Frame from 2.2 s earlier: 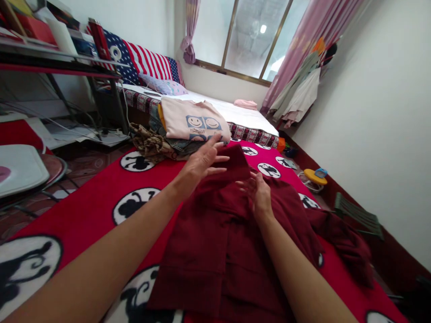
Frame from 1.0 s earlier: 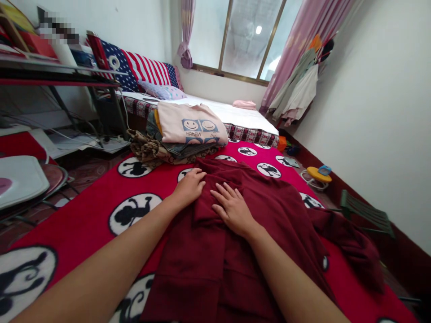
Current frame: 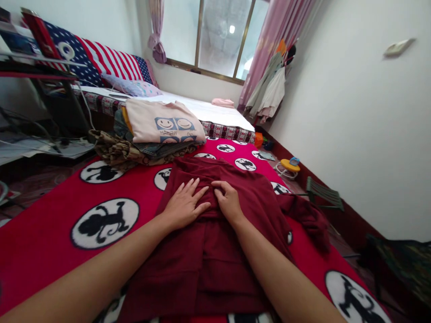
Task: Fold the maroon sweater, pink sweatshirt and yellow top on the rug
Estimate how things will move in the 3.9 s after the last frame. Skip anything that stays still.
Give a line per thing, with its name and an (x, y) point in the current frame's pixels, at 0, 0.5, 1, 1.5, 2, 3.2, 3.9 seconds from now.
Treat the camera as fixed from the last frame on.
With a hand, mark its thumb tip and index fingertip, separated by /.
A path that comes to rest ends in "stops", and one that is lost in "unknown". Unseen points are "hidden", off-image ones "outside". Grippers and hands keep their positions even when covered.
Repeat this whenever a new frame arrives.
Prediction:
maroon sweater: (215, 231) (227, 234) (226, 234) (210, 232) (209, 234) (198, 232) (197, 231)
left hand: (209, 205)/(208, 189) (210, 205)/(209, 189) (204, 201)/(213, 185) (198, 199)/(206, 187) (195, 189)/(200, 188) (176, 178)/(177, 174) (223, 251)/(227, 231)
right hand: (218, 189)/(211, 185) (297, 207)/(294, 198) (272, 143)/(279, 119) (262, 247)/(259, 222) (275, 267)/(270, 264) (229, 167)/(229, 163) (224, 308)/(224, 270)

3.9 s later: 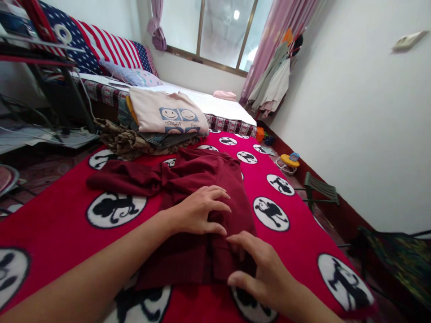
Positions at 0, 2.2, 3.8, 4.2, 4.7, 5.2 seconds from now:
left hand: (226, 232)/(230, 216) (69, 94)/(59, 82) (210, 175)/(205, 173) (197, 198)/(200, 198) (204, 205)/(204, 208) (198, 191)/(199, 195)
right hand: (227, 278)/(227, 248) (203, 192)/(197, 191) (268, 178)/(272, 176) (230, 163)/(230, 158) (210, 156)/(209, 157) (204, 183)/(204, 169)

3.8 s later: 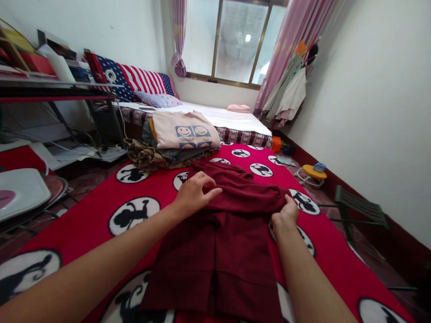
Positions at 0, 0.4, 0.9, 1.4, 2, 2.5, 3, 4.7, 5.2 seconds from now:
maroon sweater: (219, 233) (220, 230) (219, 226) (215, 229) (223, 231) (223, 231) (226, 233) (216, 181) (223, 188)
left hand: (219, 189)/(215, 187) (207, 213)/(210, 213) (213, 221)/(214, 224) (207, 206)/(208, 210) (224, 212)/(220, 182) (215, 220)/(208, 209) (229, 210)/(223, 186) (189, 155)/(195, 158) (220, 183)/(218, 176)
right hand: (285, 193)/(290, 190) (240, 176)/(241, 171) (221, 169)/(221, 170) (214, 196)/(215, 182) (250, 203)/(252, 190) (270, 198)/(286, 197) (268, 187)/(276, 183) (260, 184)/(256, 172) (235, 189)/(236, 180)

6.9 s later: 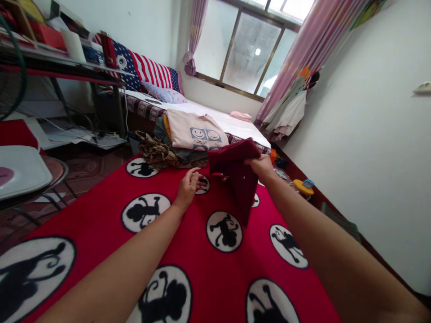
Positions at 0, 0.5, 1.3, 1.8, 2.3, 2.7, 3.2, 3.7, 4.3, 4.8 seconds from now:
maroon sweater: (237, 172) (251, 195) (246, 196) (273, 163) (258, 169) stops
pink sweatshirt with smiley print: (196, 130) (196, 130) (196, 130) (196, 130) (196, 130) (201, 134) (200, 131) (198, 131) (197, 131) (205, 132)
left hand: (199, 172)/(200, 170) (205, 176)/(205, 174) (237, 206)/(232, 188) (258, 166)/(263, 150) (224, 186)/(229, 180) (198, 137)/(187, 125) (195, 138)/(184, 133) (195, 137)/(183, 132) (196, 138)/(182, 133) (214, 130)/(201, 123)
right hand: (244, 162)/(245, 160) (275, 202)/(279, 202) (262, 203)/(270, 191) (285, 165)/(292, 158) (258, 191)/(261, 186) (259, 190)/(262, 186) stops

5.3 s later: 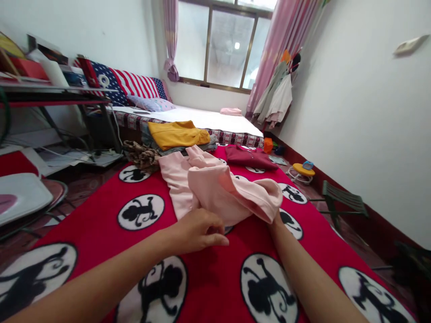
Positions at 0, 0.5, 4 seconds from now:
pink sweatshirt with smiley print: (215, 187) (214, 192) (231, 186)
left hand: (226, 242)/(220, 238) (212, 217)/(213, 210) (190, 160)/(189, 161)
right hand: (253, 193)/(252, 187) (260, 186)/(250, 188) (304, 140)/(300, 132)

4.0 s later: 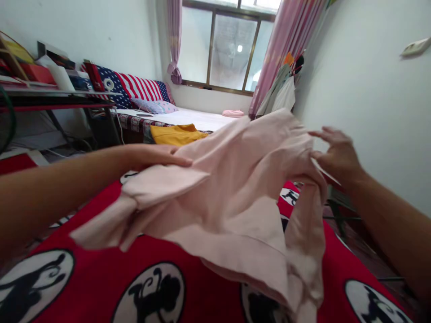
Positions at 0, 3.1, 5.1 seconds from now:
pink sweatshirt with smiley print: (232, 193) (211, 217) (204, 231)
left hand: (191, 166)/(190, 167) (192, 164)/(189, 146) (104, 163)/(104, 161)
right hand: (309, 146)/(304, 137) (258, 176)/(267, 161) (213, 215)/(209, 217)

